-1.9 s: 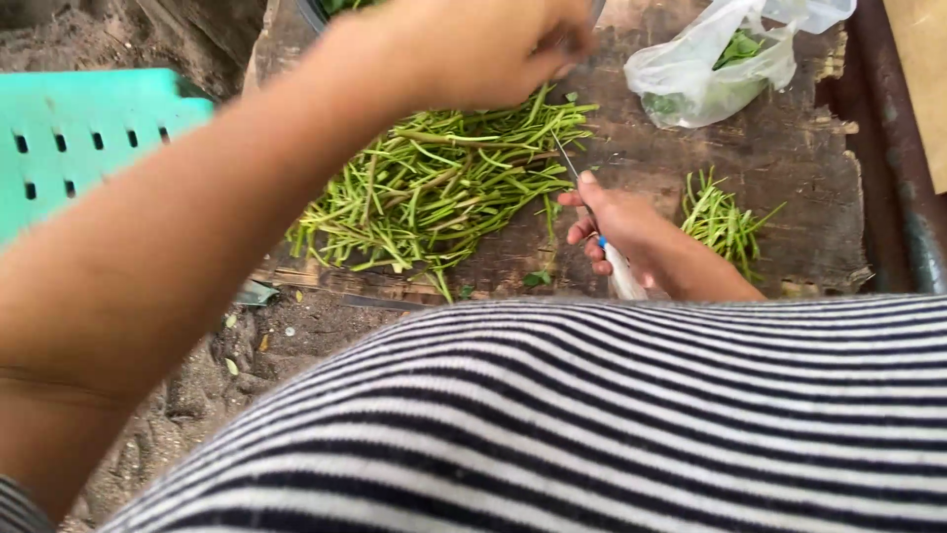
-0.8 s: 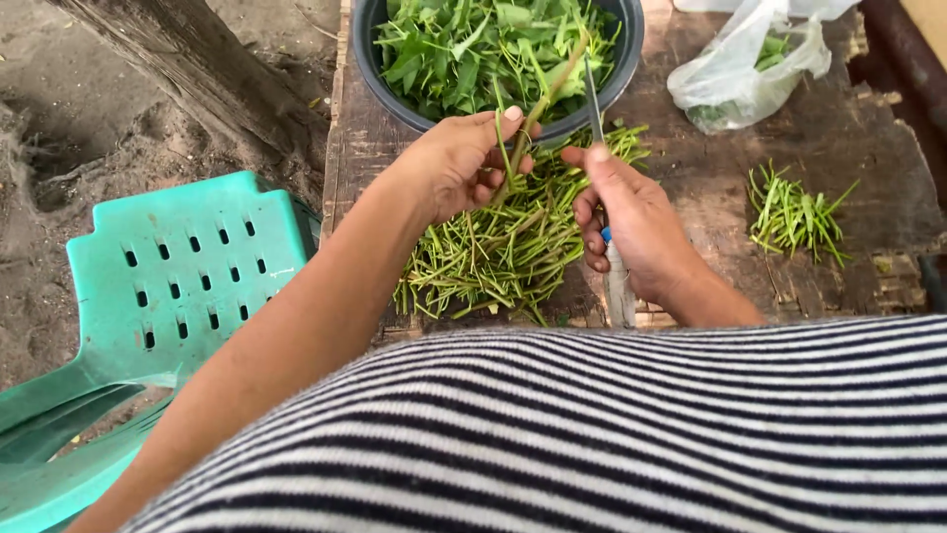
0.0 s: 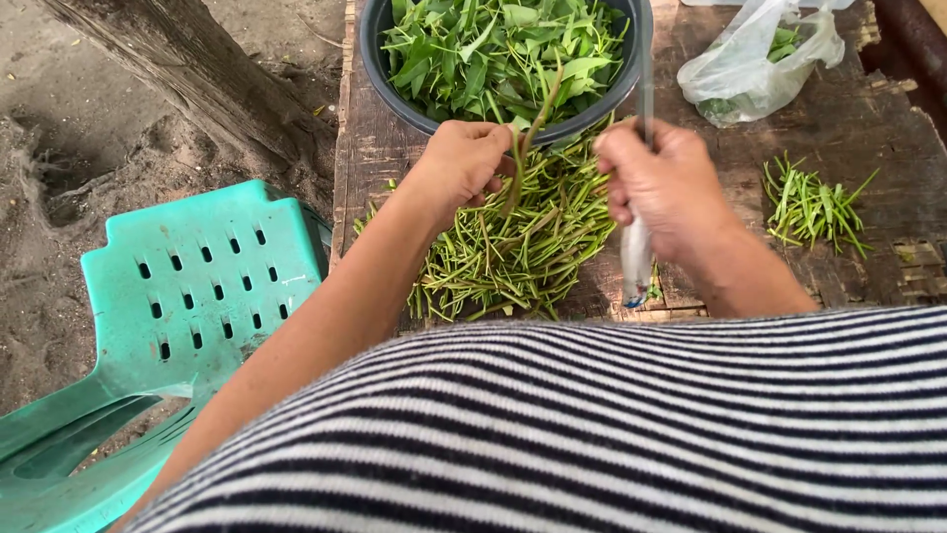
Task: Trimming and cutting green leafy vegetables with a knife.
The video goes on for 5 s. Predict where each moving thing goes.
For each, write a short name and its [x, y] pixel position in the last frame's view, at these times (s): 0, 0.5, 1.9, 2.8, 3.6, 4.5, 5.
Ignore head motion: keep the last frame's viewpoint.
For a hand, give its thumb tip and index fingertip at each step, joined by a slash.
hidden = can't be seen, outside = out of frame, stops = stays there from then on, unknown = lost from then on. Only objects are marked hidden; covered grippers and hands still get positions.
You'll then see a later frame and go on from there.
small knife with white and blue handle: [645, 155] [806, 215] [664, 194] [717, 186] [891, 100] outside outside
branched green vegetable stem: [527, 141] [520, 156] [657, 152] [586, 85] [824, 44] [904, 61] [907, 81]
left hand: [513, 131]/[525, 154] [519, 144]/[521, 160] [637, 158]/[631, 163] [594, 45]/[603, 70] [770, 7]/[784, 23] [859, 46]/[865, 49] [857, 76]/[879, 78]
right hand: [601, 152]/[608, 156] [743, 227]/[747, 231] [671, 147]/[649, 164] [701, 124]/[654, 97] [886, 117]/[904, 39] outside outside/[946, 62]

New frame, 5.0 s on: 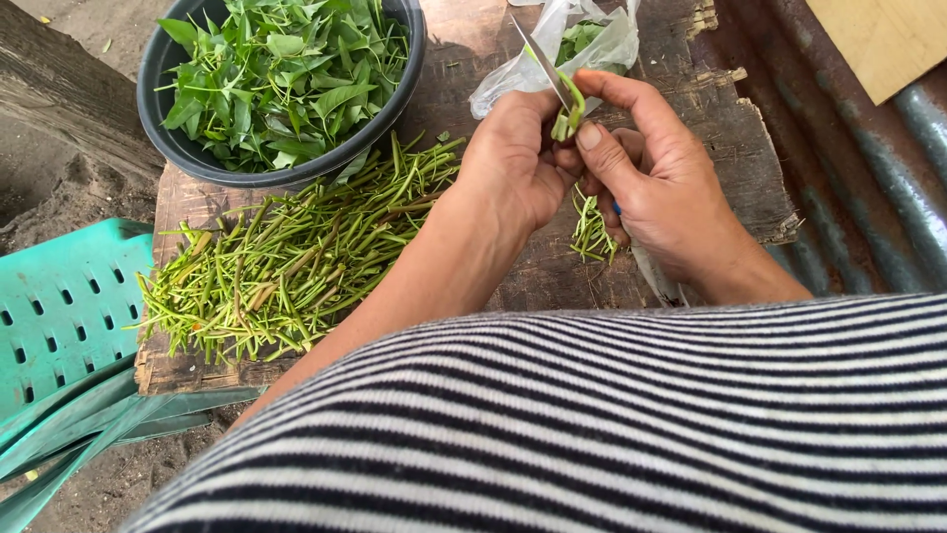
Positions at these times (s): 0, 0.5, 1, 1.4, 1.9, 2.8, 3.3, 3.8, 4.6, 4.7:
small knife with white and blue handle: [577, 116] [591, 147] [582, 182] [596, 193] [633, 249] [505, 199] [468, 205] [500, 194] [587, 187] [590, 185]
branched green vegetable stem: [571, 101] [585, 135] [582, 174] [592, 184] [578, 207] [489, 141] [461, 136] [501, 142] [579, 124] [582, 123]
left hand: [558, 91]/[572, 92] [572, 122]/[589, 130] [575, 164]/[584, 172] [579, 174]/[589, 184] [581, 180]/[584, 198] [484, 116]/[492, 136] [453, 103]/[464, 124] [494, 113]/[501, 124] [566, 128]/[577, 113] [569, 128]/[580, 112]
right hand: [583, 136]/[577, 83] [596, 158]/[600, 102] [590, 190]/[582, 158] [600, 192]/[583, 172] [631, 215]/[610, 229] [511, 213]/[504, 165] [464, 217]/[465, 158] [498, 205]/[510, 135] [585, 193]/[581, 144] [589, 190]/[584, 143]

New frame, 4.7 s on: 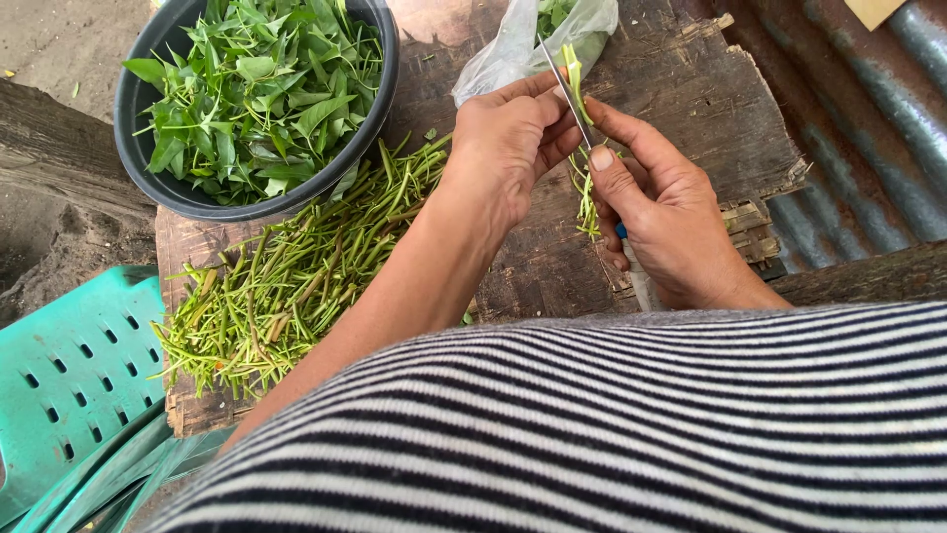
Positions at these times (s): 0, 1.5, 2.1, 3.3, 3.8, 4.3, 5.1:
small knife with white and blue handle: [593, 152] [616, 197] [633, 236] [539, 252] [367, 274] [226, 291] [180, 293]
branched green vegetable stem: [576, 89] [606, 162] [611, 194] hidden hidden hidden hidden
forked green vegetable stem: hidden hidden hidden hidden [331, 152] [203, 206] [171, 206]
left hand: [561, 95]/[569, 77] [586, 149]/[583, 155] [598, 191]/[595, 192] [381, 213]/[385, 204] [326, 164]/[334, 172] [221, 198]/[241, 205] [202, 207]/[219, 212]
right hand: [594, 158]/[581, 109] [611, 176]/[599, 144] [620, 190]/[607, 191] [525, 209]/[510, 235] [342, 251]/[344, 191] [214, 305]/[213, 232] [175, 317]/[164, 236]

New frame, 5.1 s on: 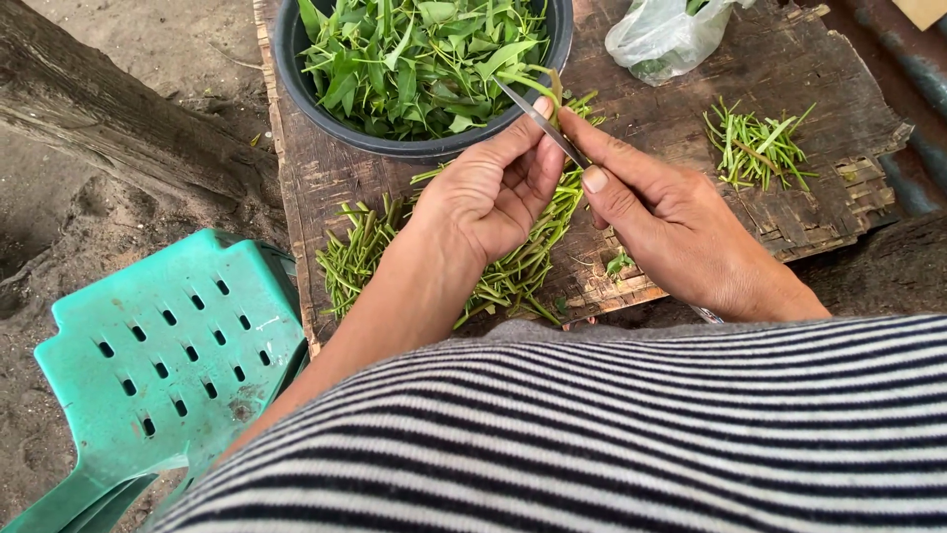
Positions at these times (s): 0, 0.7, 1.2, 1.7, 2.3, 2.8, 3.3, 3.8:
small knife with white and blue handle: [583, 164] [544, 161] [543, 149] [546, 135] [557, 119] [600, 139] [671, 117] [734, 101]
forked green vegetable stem: [549, 93] [506, 94] [512, 98] [521, 88] [537, 81] [589, 105] [663, 101] [712, 79]
left hand: [536, 108]/[539, 117] [493, 104]/[497, 121] [490, 106]/[503, 115] [501, 100]/[513, 109] [513, 94]/[522, 99] [566, 112]/[582, 99] [654, 108]/[660, 95] [717, 98]/[708, 84]
right hand: [587, 183]/[568, 112] [545, 183]/[521, 113] [543, 166]/[526, 105] [546, 153]/[535, 91] [555, 127]/[548, 57] [599, 137]/[594, 77] [676, 125]/[655, 74] [735, 86]/[698, 57]

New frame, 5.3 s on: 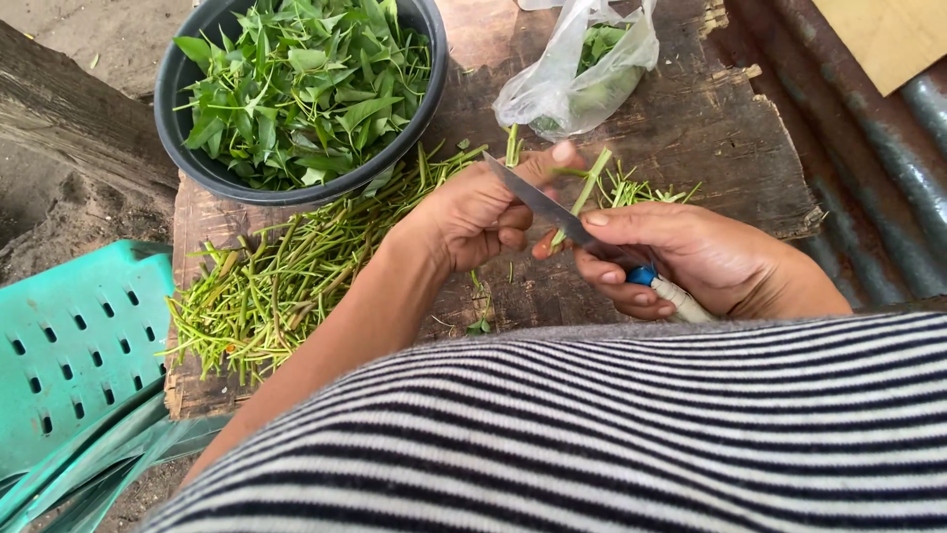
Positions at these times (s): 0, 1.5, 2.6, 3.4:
small knife with white and blue handle: [607, 252] [553, 146] [541, 178] [563, 162]
forked green vegetable stem: [515, 151] [335, 59] [436, 36] [484, 27]
left hand: [559, 150]/[566, 173] [401, 73]/[412, 56] [432, 48]/[445, 70] [461, 34]/[483, 47]
right hand: [593, 219]/[575, 269] [516, 120]/[496, 142] [526, 146]/[498, 77] [558, 140]/[533, 67]

